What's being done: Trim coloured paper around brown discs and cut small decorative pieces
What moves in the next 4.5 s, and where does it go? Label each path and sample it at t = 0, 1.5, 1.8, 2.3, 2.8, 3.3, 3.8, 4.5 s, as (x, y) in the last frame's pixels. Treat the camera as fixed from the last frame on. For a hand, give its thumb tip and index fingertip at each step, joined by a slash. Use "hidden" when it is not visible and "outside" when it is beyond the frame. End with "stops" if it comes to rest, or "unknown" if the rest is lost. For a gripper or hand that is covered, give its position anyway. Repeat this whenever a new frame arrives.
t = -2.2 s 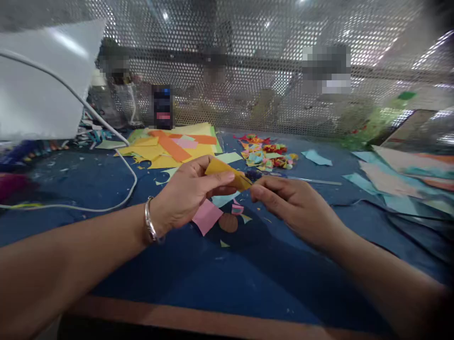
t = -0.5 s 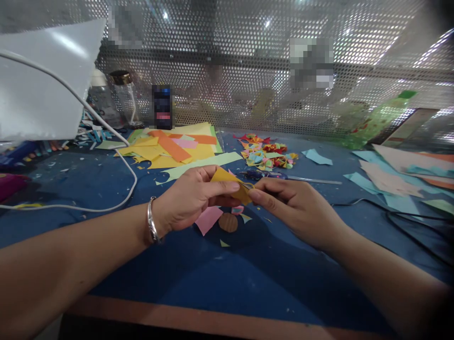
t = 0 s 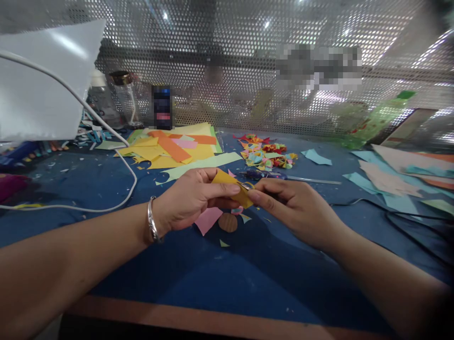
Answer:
yellow paper piece: (231, 187) (241, 194) (242, 195) (243, 197) (244, 198) (245, 199) (247, 201) (248, 203)
left hand: (248, 189)/(239, 191) (244, 186)/(239, 191) (251, 188)/(240, 193) (250, 189)/(239, 196) (246, 191)/(240, 196) (252, 192)/(242, 197) (250, 193)/(243, 199) (253, 197)/(245, 203)

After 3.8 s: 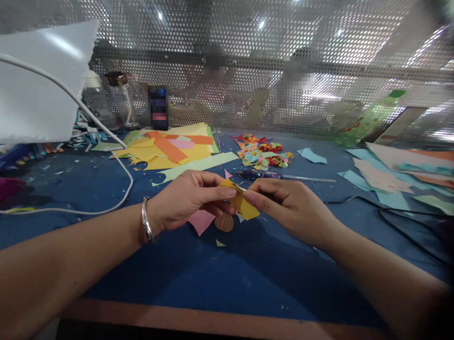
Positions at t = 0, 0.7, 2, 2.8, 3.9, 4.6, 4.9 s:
yellow paper piece: (241, 201) (243, 203) (243, 212) hidden hidden hidden hidden
small metal thread snips: (241, 189) (240, 190) (240, 192) (248, 179) (256, 201) hidden hidden
thin yellow paper strip: hidden hidden hidden (240, 223) (233, 166) (239, 178) (239, 177)
left hand: (244, 194)/(237, 199) (247, 197)/(239, 203) (251, 202)/(237, 211) (228, 203)/(232, 201) (239, 185)/(236, 189) (244, 193)/(247, 208) (246, 188)/(244, 200)
right hand: (243, 193)/(253, 211) (243, 194)/(251, 211) (241, 195)/(249, 212) (245, 184)/(253, 198) (248, 197)/(245, 191) (248, 198)/(241, 197) (246, 203)/(239, 207)

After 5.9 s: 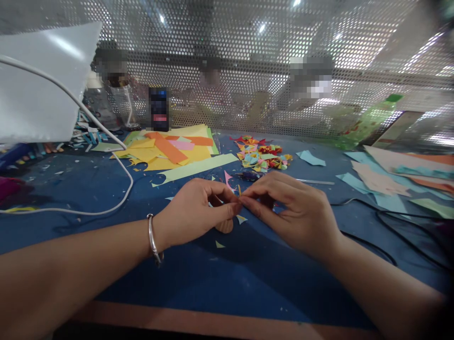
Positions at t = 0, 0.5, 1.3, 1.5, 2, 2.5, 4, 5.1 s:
thin yellow paper strip: (240, 192) (241, 191) (245, 191) (245, 191) (245, 192) (241, 195) (234, 204) hidden
thin blue stick tool: hidden hidden hidden hidden hidden hidden (240, 199) (241, 213)
left hand: (245, 209)/(239, 220) (241, 203)/(236, 213) (245, 204)/(236, 217) (246, 204)/(236, 216) (246, 206)/(240, 209) (244, 206)/(234, 188) (242, 216)/(238, 207) (239, 209)/(232, 221)
right hand: (246, 197)/(245, 204) (247, 193)/(246, 199) (242, 194)/(245, 202) (244, 194)/(246, 202) (243, 193)/(247, 202) (244, 192)/(247, 202) (255, 211)/(255, 216) (252, 214)/(252, 218)

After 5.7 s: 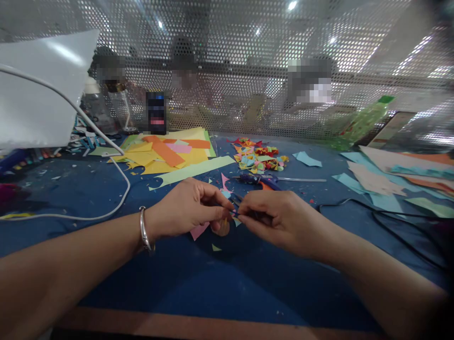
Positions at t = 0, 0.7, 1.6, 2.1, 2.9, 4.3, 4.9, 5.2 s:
left hand: (231, 216)/(233, 216) (233, 218)/(242, 188) (236, 216)/(236, 204) (234, 218)/(231, 214) (236, 219)/(229, 210) (225, 203)/(220, 192) (225, 195)/(219, 186) (232, 200)/(223, 192)
right hand: (244, 216)/(245, 225) (247, 216)/(253, 231) (240, 221)/(244, 228) (240, 219)/(246, 229) (242, 222)/(250, 233) (243, 215)/(251, 225) (249, 207)/(258, 219) (258, 206)/(272, 217)

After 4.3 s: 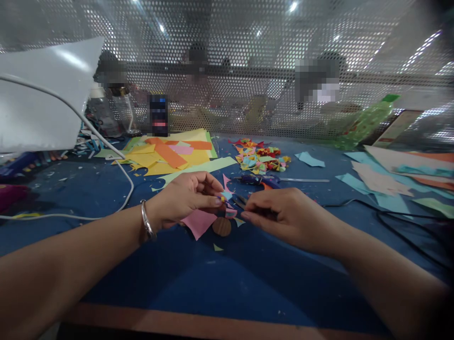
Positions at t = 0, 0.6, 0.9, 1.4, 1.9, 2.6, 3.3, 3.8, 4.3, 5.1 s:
thin yellow paper strip: (223, 199) (221, 192) (225, 195) (233, 207) (231, 208) (232, 207) (233, 204) (236, 222) (239, 235) (239, 235)
left hand: (226, 204)/(220, 192) (225, 196)/(219, 187) (232, 200)/(223, 193) (239, 214)/(229, 202) (234, 215)/(228, 200) (235, 214)/(229, 199) (236, 203)/(222, 190) (212, 187)/(216, 185) (198, 181)/(204, 181) (225, 207)/(231, 201)
right hand: (243, 215)/(251, 225) (249, 208)/(258, 219) (258, 207)/(273, 217) (240, 211)/(234, 211) (239, 210)/(233, 213) (240, 209)/(234, 213) (240, 207)/(236, 210) (243, 220)/(241, 225) (250, 216)/(246, 221) (242, 207)/(235, 209)

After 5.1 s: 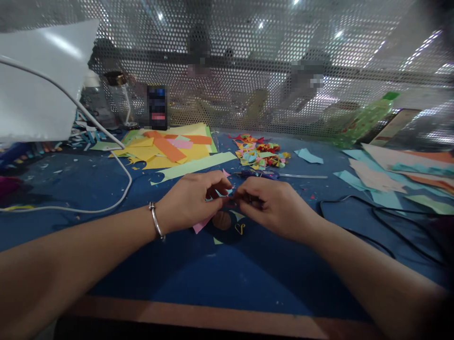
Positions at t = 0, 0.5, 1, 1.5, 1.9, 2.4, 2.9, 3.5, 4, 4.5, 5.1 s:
small pink and blue paper piece: (231, 201) (229, 191) (230, 189) (231, 186) (233, 187) (237, 189) (239, 191) (236, 194) (229, 195) (229, 201) (226, 220)
left hand: (225, 201)/(232, 195) (227, 193)/(225, 189) (224, 190)/(226, 189) (224, 187)/(226, 184) (224, 187)/(228, 184) (231, 195)/(235, 190) (240, 197)/(233, 187) (233, 195)/(232, 188) (225, 199)/(230, 185) (228, 199)/(231, 183) (233, 210)/(237, 200)
right hand: (242, 201)/(235, 203) (233, 194)/(234, 192) (230, 194)/(231, 187) (234, 195)/(230, 183) (236, 193)/(231, 183) (241, 193)/(236, 191) (240, 193)/(237, 195) (240, 196)/(237, 197) (239, 202)/(231, 204) (238, 204)/(230, 202) (230, 221)/(226, 218)

